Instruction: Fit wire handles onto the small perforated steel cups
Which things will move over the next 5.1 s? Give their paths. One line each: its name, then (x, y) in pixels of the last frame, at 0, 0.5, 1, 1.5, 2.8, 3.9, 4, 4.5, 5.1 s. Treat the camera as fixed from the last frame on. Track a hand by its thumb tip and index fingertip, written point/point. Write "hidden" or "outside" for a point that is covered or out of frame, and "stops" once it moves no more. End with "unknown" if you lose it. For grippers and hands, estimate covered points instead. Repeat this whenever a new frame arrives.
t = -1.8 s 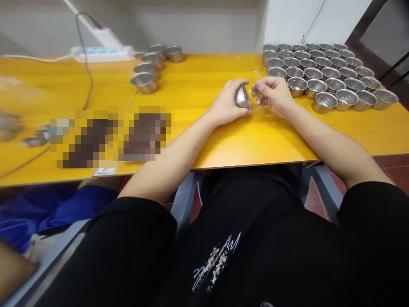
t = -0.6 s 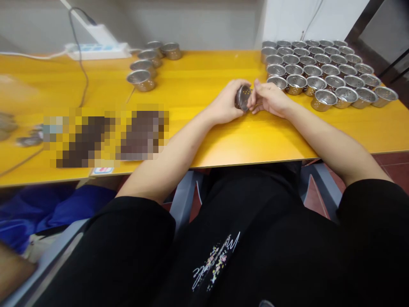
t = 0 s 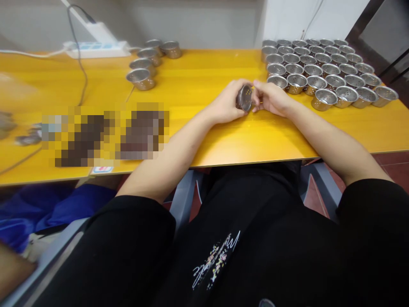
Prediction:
right hand: (241, 71)/(257, 94) (239, 76)/(262, 97) (243, 79)/(261, 100) (239, 86)/(256, 104) (241, 95)/(252, 104) (241, 96)/(252, 104) (240, 95)/(252, 104) (234, 90)/(251, 99) (241, 90)/(252, 88)

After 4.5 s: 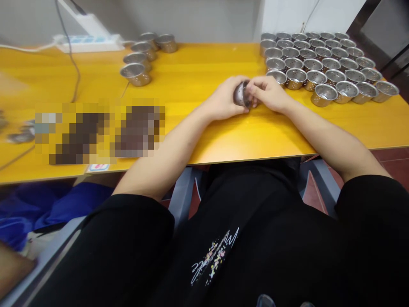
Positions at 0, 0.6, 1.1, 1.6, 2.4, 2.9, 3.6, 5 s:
small perforated steel cup: (242, 94) (244, 93) (249, 86) (304, 83) (301, 93) stops
curved wire handle: hidden (248, 85) (252, 79) (305, 74) hidden hidden hidden hidden
left hand: (245, 113)/(251, 86) (247, 111)/(251, 83) (254, 107)/(250, 76) (237, 89)/(227, 81) (228, 92)/(228, 89) (236, 92)/(234, 90) (230, 87)/(230, 89) (238, 66)/(229, 77)
right hand: (232, 86)/(250, 94) (239, 86)/(250, 83) (248, 77)/(256, 77) (308, 75)/(308, 74) (308, 62)/(308, 67) (272, 66)/(288, 74) (246, 104)/(252, 105) (244, 100)/(248, 99)

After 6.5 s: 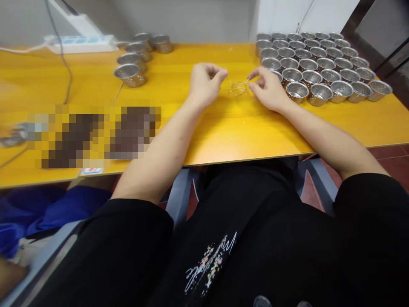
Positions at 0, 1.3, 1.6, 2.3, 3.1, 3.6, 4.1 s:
small perforated steel cup: (130, 75) (129, 74) (134, 74) (205, 87) (210, 87) hidden hidden
curved wire handle: hidden hidden hidden (236, 103) (236, 108) (238, 108) (240, 110)
left hand: (236, 65)/(224, 79) (198, 71)/(164, 68) (219, 85)/(193, 83) unknown
right hand: (241, 82)/(246, 82) (242, 101)/(245, 103) (240, 102)/(245, 103) (244, 105)/(245, 107) (246, 108)/(244, 110) (247, 105)/(242, 103) (246, 111)/(243, 109)

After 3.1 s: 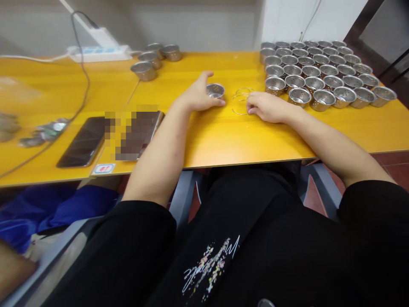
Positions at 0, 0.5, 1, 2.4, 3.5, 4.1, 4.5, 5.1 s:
curved wire handle: (240, 113) (242, 113) (244, 115) (252, 117) (253, 117) (253, 106) (254, 104) (250, 97)
left hand: (231, 105)/(216, 81) (245, 108)/(239, 103) (253, 114)/(239, 112) (242, 105)/(244, 90) (244, 101)/(235, 85) (237, 101)/(226, 79) (234, 101)/(224, 81) (239, 105)/(245, 98)
right hand: (249, 112)/(247, 114) (250, 110)/(246, 108) (249, 116)/(246, 113) (243, 122)/(248, 104) (245, 116)/(246, 107) (239, 103)/(247, 98) (240, 99)/(252, 92) (243, 95)/(253, 90)

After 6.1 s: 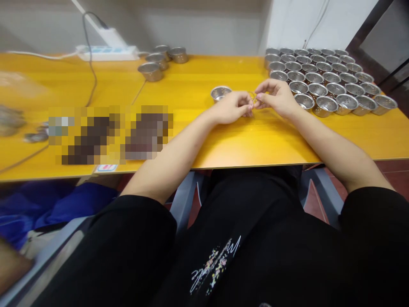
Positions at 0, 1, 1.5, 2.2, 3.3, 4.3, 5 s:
small perforated steel cup: (221, 95) (221, 95) (221, 95) (221, 95) (231, 90) (243, 102) (246, 105)
left hand: (251, 110)/(249, 108) (246, 105)/(247, 104) (244, 108)/(246, 107) (250, 85)/(246, 81) (239, 104)/(234, 72) (246, 118)/(250, 91) (249, 122)/(255, 92)
right hand: (248, 96)/(258, 92) (248, 100)/(256, 95) (248, 105)/(252, 103) (250, 107)/(252, 107) (253, 110)/(255, 100) (251, 76)/(257, 99) (248, 80)/(258, 104)

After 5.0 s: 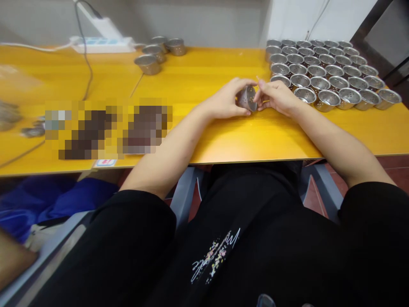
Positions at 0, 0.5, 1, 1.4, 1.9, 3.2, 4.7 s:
left hand: (250, 117)/(256, 86) (249, 118)/(257, 87) (250, 118)/(257, 88) (249, 117)/(256, 88) (249, 118)/(256, 88) (252, 120)/(259, 92) (252, 121)/(260, 94)
right hand: (249, 72)/(258, 98) (246, 79)/(257, 93) (247, 79)/(257, 90) (252, 70)/(266, 93) (247, 80)/(268, 98) (247, 86)/(269, 96) (247, 97)/(267, 100)

